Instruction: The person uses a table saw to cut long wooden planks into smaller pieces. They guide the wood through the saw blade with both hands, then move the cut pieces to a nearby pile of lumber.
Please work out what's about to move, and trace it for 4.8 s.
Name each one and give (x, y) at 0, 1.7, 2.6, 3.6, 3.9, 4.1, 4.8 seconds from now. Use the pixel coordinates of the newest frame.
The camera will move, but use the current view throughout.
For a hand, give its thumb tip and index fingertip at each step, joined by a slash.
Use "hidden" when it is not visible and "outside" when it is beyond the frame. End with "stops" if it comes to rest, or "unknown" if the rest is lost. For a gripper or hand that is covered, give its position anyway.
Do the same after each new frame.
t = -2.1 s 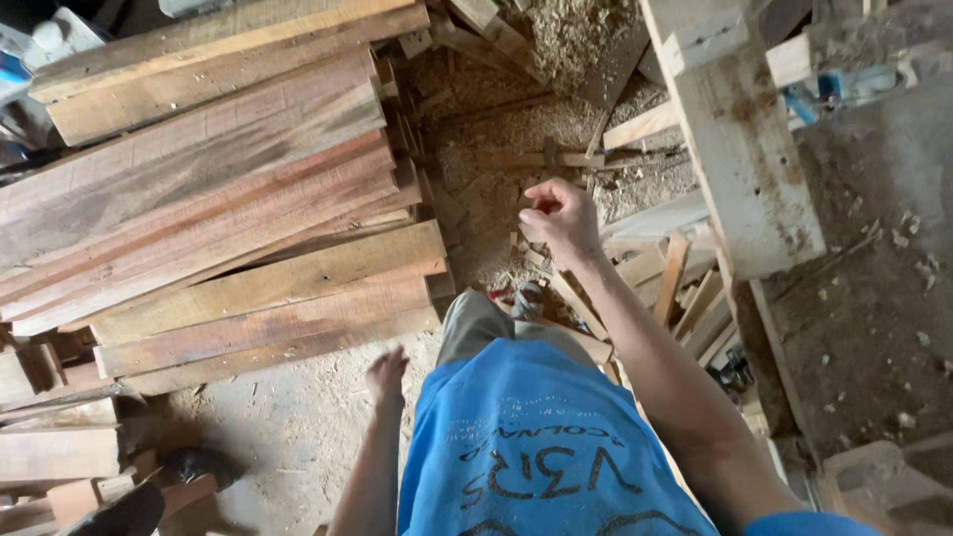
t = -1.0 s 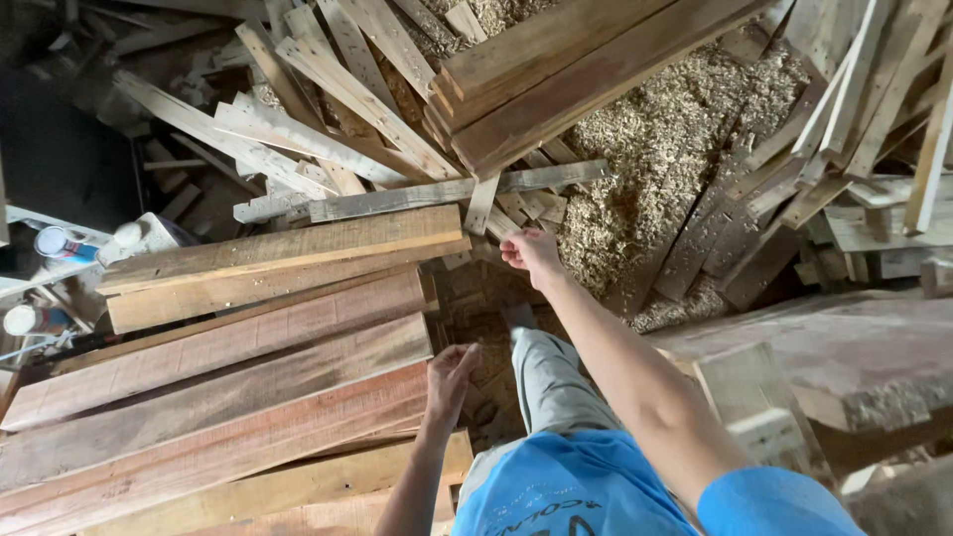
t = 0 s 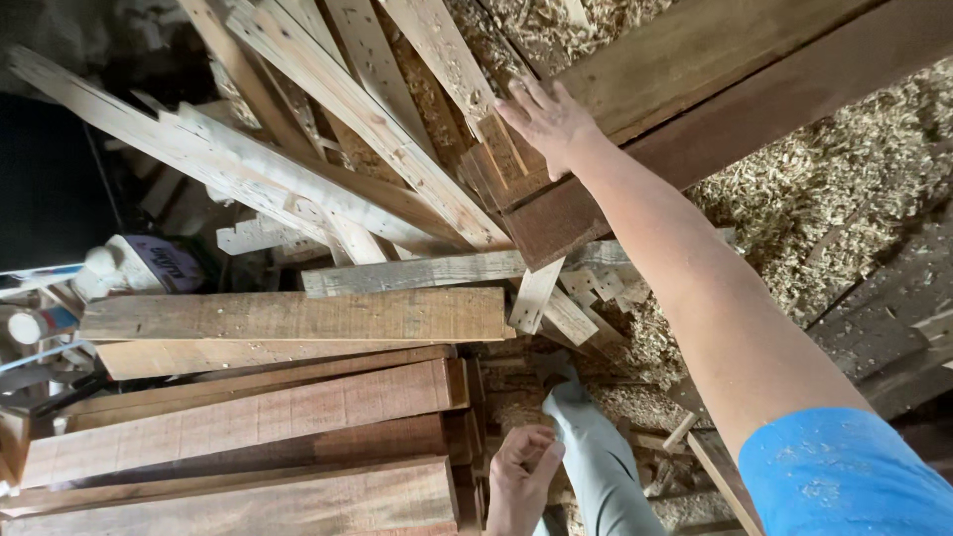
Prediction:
long brown wooden plank: (700, 63) (639, 324) (868, 535) outside outside outside outside
right hand: (558, 189)/(496, 110) (771, 311)/(732, 327) outside outside outside outside outside

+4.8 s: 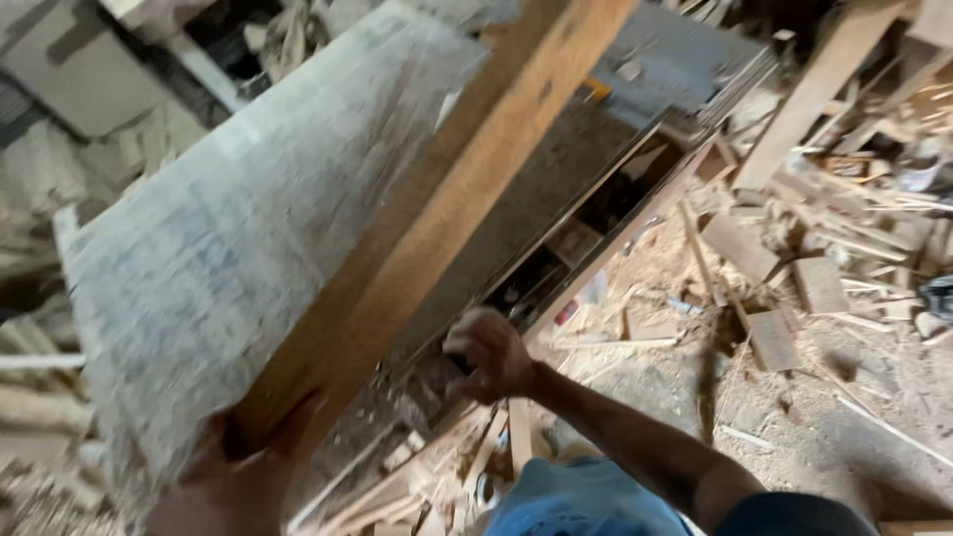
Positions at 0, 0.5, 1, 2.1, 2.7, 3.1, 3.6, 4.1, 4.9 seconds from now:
long brown wooden plank: (395, 261) (484, 238) (462, 255) (410, 326) (437, 329) (474, 262) (535, 205) (518, 180) (505, 173)
left hand: (322, 401)/(261, 424) (441, 291)/(398, 315) (390, 276)/(357, 258) (324, 334)/(337, 373) (318, 384)/(322, 422) unknown
right hand: (454, 403)/(450, 355) (489, 237)/(484, 195) (478, 223)/(481, 209) (497, 220)/(500, 205) (480, 260)/(489, 239) (559, 203)/(545, 181) (716, 125)/(694, 118) (695, 122)/(680, 102) (682, 110)/(662, 110)

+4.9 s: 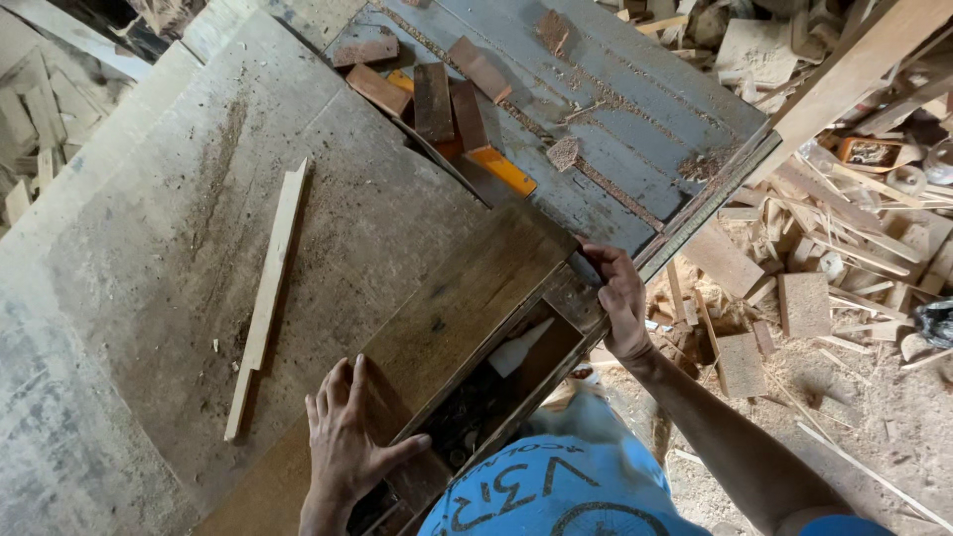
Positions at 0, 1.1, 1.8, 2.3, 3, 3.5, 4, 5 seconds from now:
long brown wooden plank: (350, 395) (332, 416) (250, 518) (275, 500) (261, 459) (247, 447) (246, 429) (237, 415)
sliding saw table with wooden box fence: (201, 298) (201, 298) (196, 347) (221, 328) (218, 331) (208, 322) stops
left hand: (429, 446)/(363, 363) (429, 439)/(358, 365) (464, 402)/(398, 336) (470, 393)/(400, 333) (444, 356)/(383, 304) (433, 343)/(375, 298) (425, 328)/(364, 281) (410, 317)/(356, 279)
right hand: (603, 296)/(586, 257) (613, 292)/(587, 257) (469, 409)/(464, 353) (461, 396)/(460, 359) (440, 364)/(434, 335) (429, 344)/(423, 318) (417, 333)/(412, 307) (409, 314)/(401, 291)

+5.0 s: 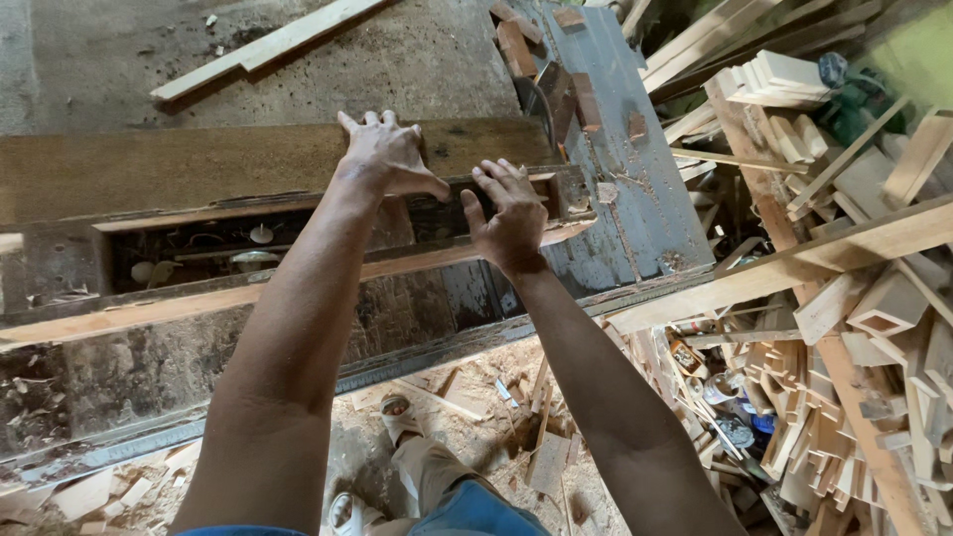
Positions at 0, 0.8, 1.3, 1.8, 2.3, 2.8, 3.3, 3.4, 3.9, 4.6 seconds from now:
long brown wooden plank: (201, 167) (209, 154) (217, 140) (219, 126) (131, 264) (15, 320) outside (3, 305) outside outside
sliding saw table with wooden box fence: (179, 67) (188, 48) (195, 41) (196, 4) (166, 105) (120, 113) (117, 104) stops
left hand: (452, 208)/(413, 150) (451, 195)/(414, 137) (447, 185)/(414, 128) (439, 173)/(409, 112) (472, 277)/(435, 200) (489, 305)/(442, 219) outside outside outside outside
right hand: (464, 201)/(472, 179) (461, 189)/(471, 168) (459, 179)/(470, 157) (440, 177)/(461, 148) (473, 284)/(492, 248) (484, 281)/(503, 274) (219, 277)/(257, 220) (201, 292)/(242, 225) (214, 291)/(248, 222) (247, 330)/(357, 281)

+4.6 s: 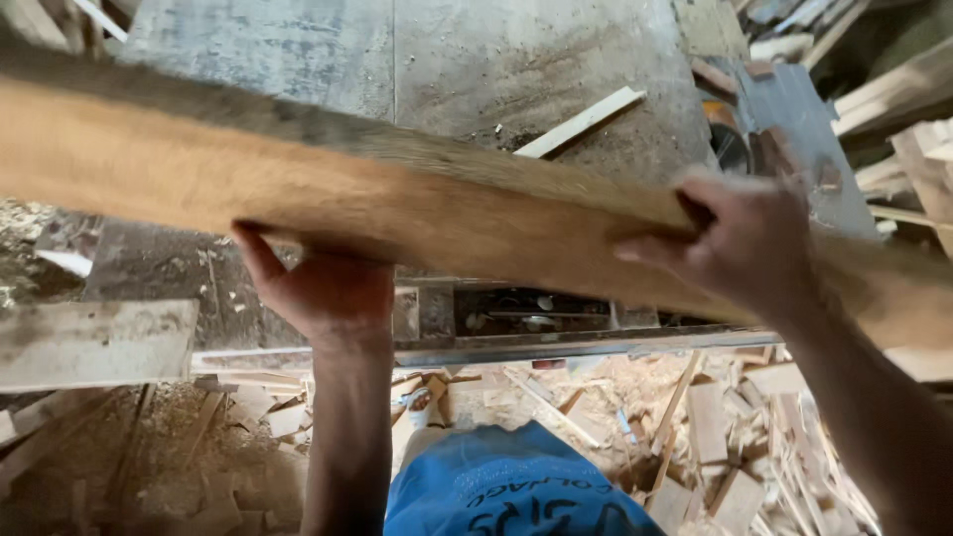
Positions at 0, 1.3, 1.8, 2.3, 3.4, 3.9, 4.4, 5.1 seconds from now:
long brown wooden plank: (462, 208) (725, 278) (582, 297) (582, 301) (614, 303) (611, 305) (604, 319) (538, 306)
sliding saw table with wooden box fence: (447, 89) (447, 89) (447, 89) (447, 89) (447, 89) (447, 89) (447, 89) (470, 168)
left hand: (235, 235)/(302, 171) (626, 319)/(561, 315) (608, 271)/(550, 272) (615, 272)/(577, 245) (592, 295)/(548, 301) (658, 324)/(613, 283) (746, 371)/(708, 284) (720, 348)/(685, 279)
right hand: (625, 263)/(685, 246) (578, 360)/(602, 338) (665, 476)/(677, 429) (863, 351)/(882, 355) (868, 347)/(821, 335) (864, 339)/(811, 330) (826, 344)/(807, 332) (736, 360)/(745, 324)

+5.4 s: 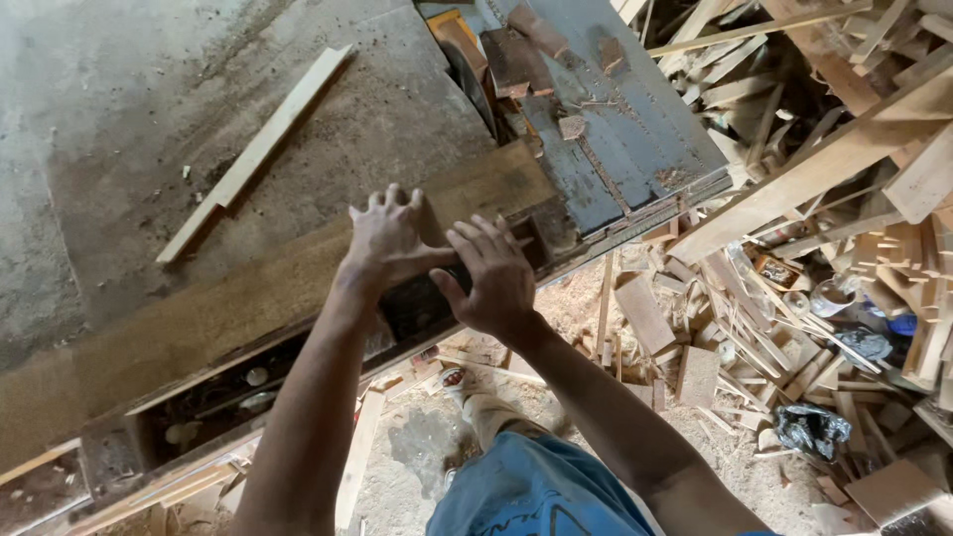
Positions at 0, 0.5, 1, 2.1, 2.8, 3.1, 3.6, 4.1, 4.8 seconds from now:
long brown wooden plank: (246, 301) (232, 267) (226, 251) (206, 231) (207, 224) (204, 221) (202, 219) (194, 211) (194, 205)
sliding saw table with wooden box fence: (171, 171) (162, 155) (156, 144) (145, 139) (150, 136) (153, 135) (153, 135) (147, 126) (142, 119)
left hand: (460, 259)/(422, 205) (430, 227)/(408, 175) (420, 204)/(401, 168) (406, 177)/(391, 153) (405, 172)/(388, 147) (403, 165)/(390, 148) (393, 159)/(385, 144) (388, 142)/(382, 142) (391, 144)/(380, 137)
right hand: (434, 282)/(450, 240) (414, 244)/(431, 205) (406, 228)/(423, 191) (400, 202)/(413, 169) (396, 193)/(412, 161) (393, 190)/(408, 156) (394, 184)/(407, 152) (390, 177)/(402, 146) (386, 173)/(401, 142)

